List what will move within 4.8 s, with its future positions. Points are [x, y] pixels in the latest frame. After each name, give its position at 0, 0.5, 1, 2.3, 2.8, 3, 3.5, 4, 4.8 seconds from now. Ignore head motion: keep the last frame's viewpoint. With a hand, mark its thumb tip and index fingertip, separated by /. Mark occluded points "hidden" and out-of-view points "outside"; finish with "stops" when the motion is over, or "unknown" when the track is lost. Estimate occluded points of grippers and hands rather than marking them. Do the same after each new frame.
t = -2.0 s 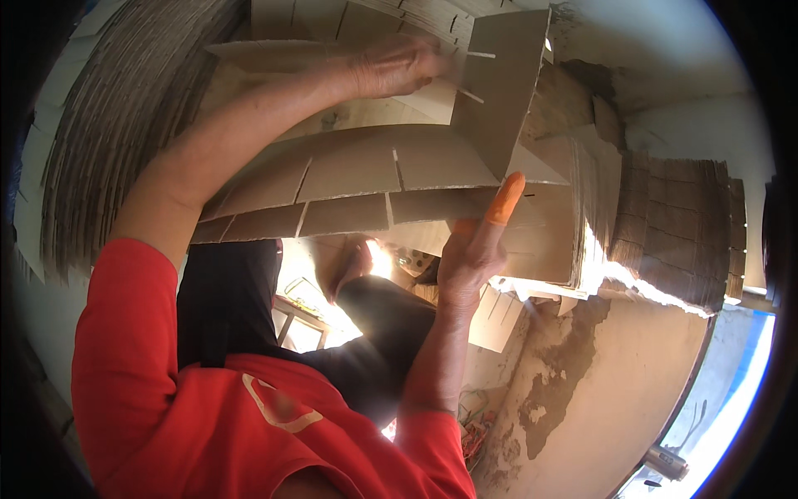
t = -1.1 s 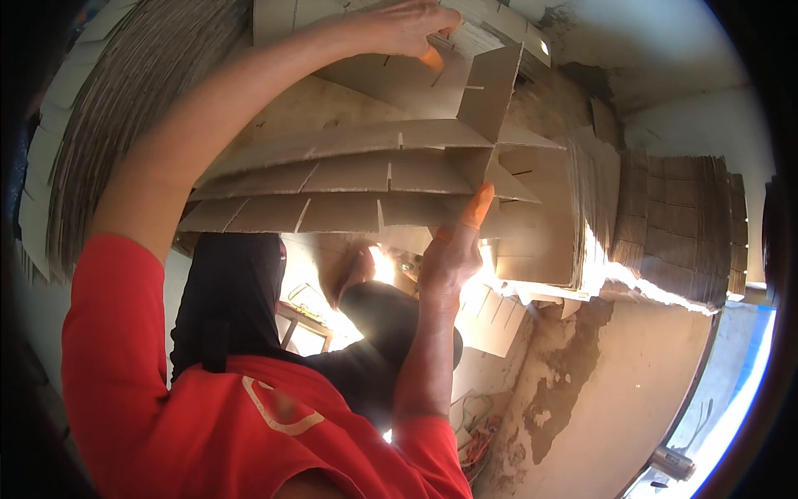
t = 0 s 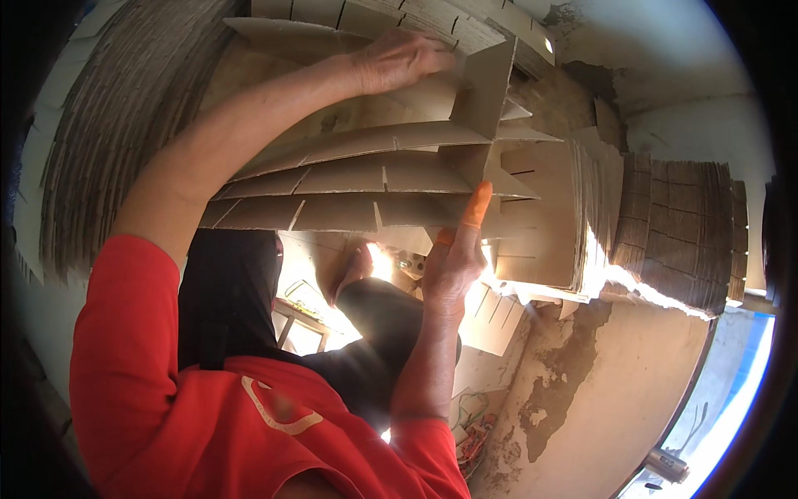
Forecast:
slotted cardboard divider grid: [380, 175] [377, 172] [377, 172] [375, 140] [374, 141] [374, 141] [356, 127] stops
long slotted cardboard strip: [368, 138] [364, 141] [365, 144] [370, 121] [367, 111] [367, 111] [351, 93] [338, 89] [334, 92]
long slotted cardboard strip: [378, 69] [375, 68] [369, 73] [371, 78] [369, 72] [369, 72] [351, 59] [337, 55] [334, 59]
short slotted cardboard sheet: hidden hidden hidden [539, 210] [570, 196] [612, 176] [500, 135] [477, 129] [460, 127]
left hand: [428, 64]/[435, 66] [424, 69]/[439, 72] [414, 74]/[424, 78] [289, 107]/[301, 91] [326, 92]/[345, 61] [350, 179]/[362, 136] [307, 161]/[294, 155] [337, 181]/[337, 174] [340, 174]/[342, 169]
right hand: [455, 239]/[487, 187] [454, 249]/[484, 191] [456, 252]/[486, 192] [553, 228]/[582, 220] [581, 243]/[597, 248] [617, 236]/[636, 234] [548, 195]/[589, 148] [521, 185]/[553, 137] [511, 167]/[530, 109]

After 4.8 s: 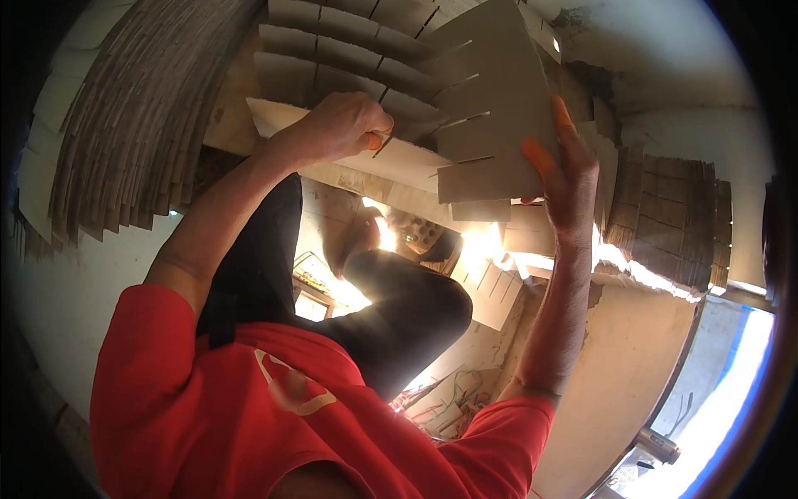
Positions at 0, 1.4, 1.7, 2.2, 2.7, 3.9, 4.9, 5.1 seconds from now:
slotted cardboard divider grid: [397, 97] [397, 102] [401, 102] [408, 106] [410, 108] [388, 121] [408, 114] [408, 114]
long slotted cardboard strip: [389, 67] [393, 71] [398, 69] [414, 81] [410, 82] [377, 75] [406, 83] [406, 83]
long slotted cardboard strip: [387, 39] [394, 43] [399, 39] [397, 44] [400, 47] [382, 43] [407, 53] [407, 53]
short slotted cardboard sheet: [493, 110] [462, 110] [463, 112] [460, 112] [462, 113] [456, 120] [455, 138] [455, 138]
short slotted cardboard sheet: hidden [549, 191] [549, 191] [549, 191] [549, 191] [549, 191] [564, 181] [605, 169]
left hand: [378, 142]/[378, 138] [378, 143]/[376, 142] [382, 147]/[383, 142] [396, 113]/[405, 92] [383, 110]/[384, 111] [393, 119]/[392, 119] [294, 123]/[297, 94] [306, 126]/[312, 90]
right hand: [534, 145]/[550, 101] [478, 166]/[502, 116] [476, 164]/[497, 117] [472, 174]/[497, 124] [472, 175]/[499, 128] [459, 187]/[483, 135] [572, 223]/[586, 225] [609, 216]/[623, 216]

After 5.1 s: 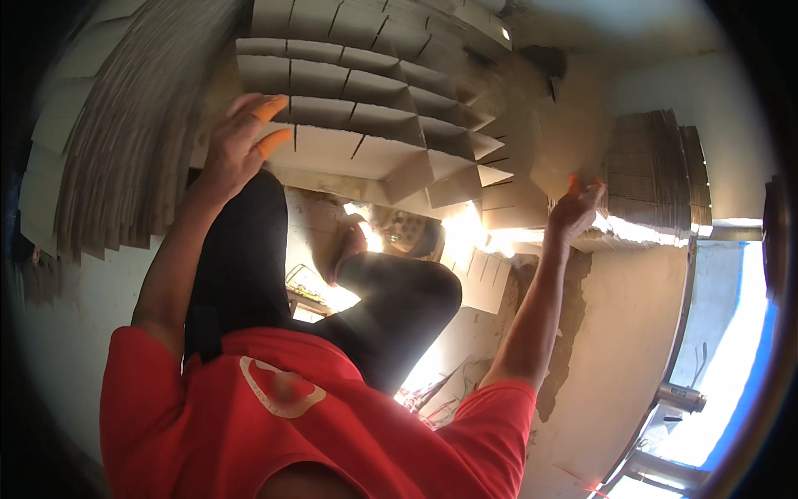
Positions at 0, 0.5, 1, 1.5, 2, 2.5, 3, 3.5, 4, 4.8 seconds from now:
slotted cardboard divider grid: [368, 110] [348, 100] [346, 100] [340, 100] [345, 101] [351, 106] [354, 110] [359, 108] [362, 112] [363, 116]
long slotted cardboard strip: [362, 85] [346, 81] [344, 80] [330, 74] [328, 72] [330, 73] [332, 76] [337, 80] [355, 90] [362, 92]
long slotted cardboard strip: [359, 59] [336, 54] [336, 54] [325, 48] [323, 47] [326, 48] [328, 48] [333, 52] [354, 62] [359, 62]
short slotted cardboard sheet: [411, 122] [405, 186] [405, 182] [403, 183] [404, 178] [408, 177] [418, 112] [417, 113] stops
short slotted cardboard sheet: [561, 131] [423, 75] [406, 74] [387, 81] [363, 85] [364, 89] [362, 93] [358, 100] [366, 120] [354, 119]
left hand: [282, 133]/[284, 100] [319, 145]/[322, 132] [316, 137]/[323, 130] [320, 138]/[319, 132] [324, 137]/[321, 130] [325, 134]/[323, 128] [325, 139]/[324, 131] [309, 74]/[312, 55] [298, 71]/[299, 61] [309, 82]/[323, 82]
right hand: [576, 176]/[590, 173] [468, 111]/[497, 60] [449, 99]/[470, 48] [430, 104]/[443, 52] [384, 118]/[393, 59] [389, 120]/[385, 79] [388, 138]/[392, 85] [381, 154]/[384, 101] [439, 149]/[444, 127] [522, 195]/[547, 184]

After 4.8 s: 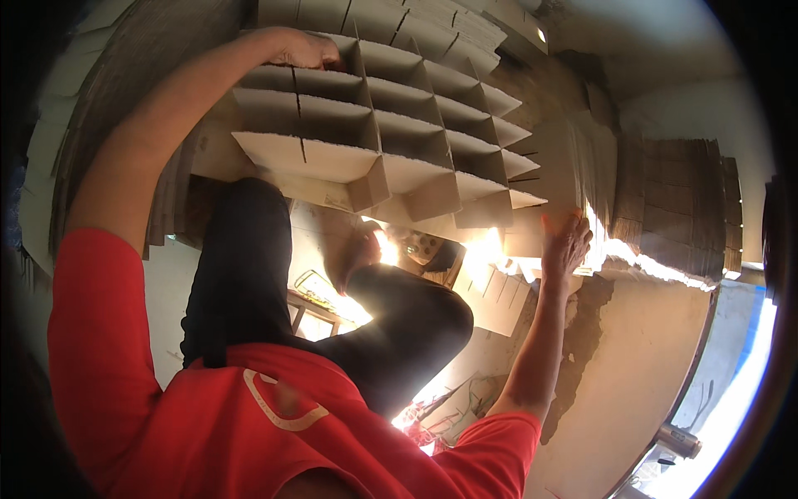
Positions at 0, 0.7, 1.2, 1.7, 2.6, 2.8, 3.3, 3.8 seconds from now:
slotted cardboard divider grid: [380, 121] [384, 135] [390, 136] [386, 136] [382, 120] [382, 120] [382, 120] [337, 106]
long slotted cardboard strip: [380, 95] [368, 110] [376, 133] [372, 125] [377, 90] [377, 90] [377, 90] [326, 73]
long slotted cardboard strip: [378, 61] [358, 75] [355, 81] [359, 80] [375, 60] [375, 60] [375, 60] [317, 45]
short slotted cardboard sheet: [436, 127] [430, 71] [432, 73] [438, 76] [442, 129] [442, 129] [442, 129] [444, 197]
short slotted cardboard sheet: [370, 125] [379, 127] [389, 132] [386, 131] [377, 123] [377, 123] [377, 123] [382, 189]
short slotted cardboard sheet: [549, 187] [549, 187] [549, 187] [549, 187] [549, 187] [549, 187] [618, 142] [379, 62]
left hand: [320, 84]/[336, 83] [321, 122]/[353, 110] [349, 125]/[357, 123] [332, 120]/[337, 124] [257, 55]/[264, 45] [232, 69]/[232, 54] [239, 138]/[235, 106] [291, 145]/[293, 128]
right hand: [548, 220]/[577, 210] [376, 98]/[374, 98] [368, 101]/[367, 104] [371, 97]/[372, 96] [560, 229]/[581, 214] [553, 223]/[578, 216] [618, 204]/[629, 211] [426, 90]/[452, 30]

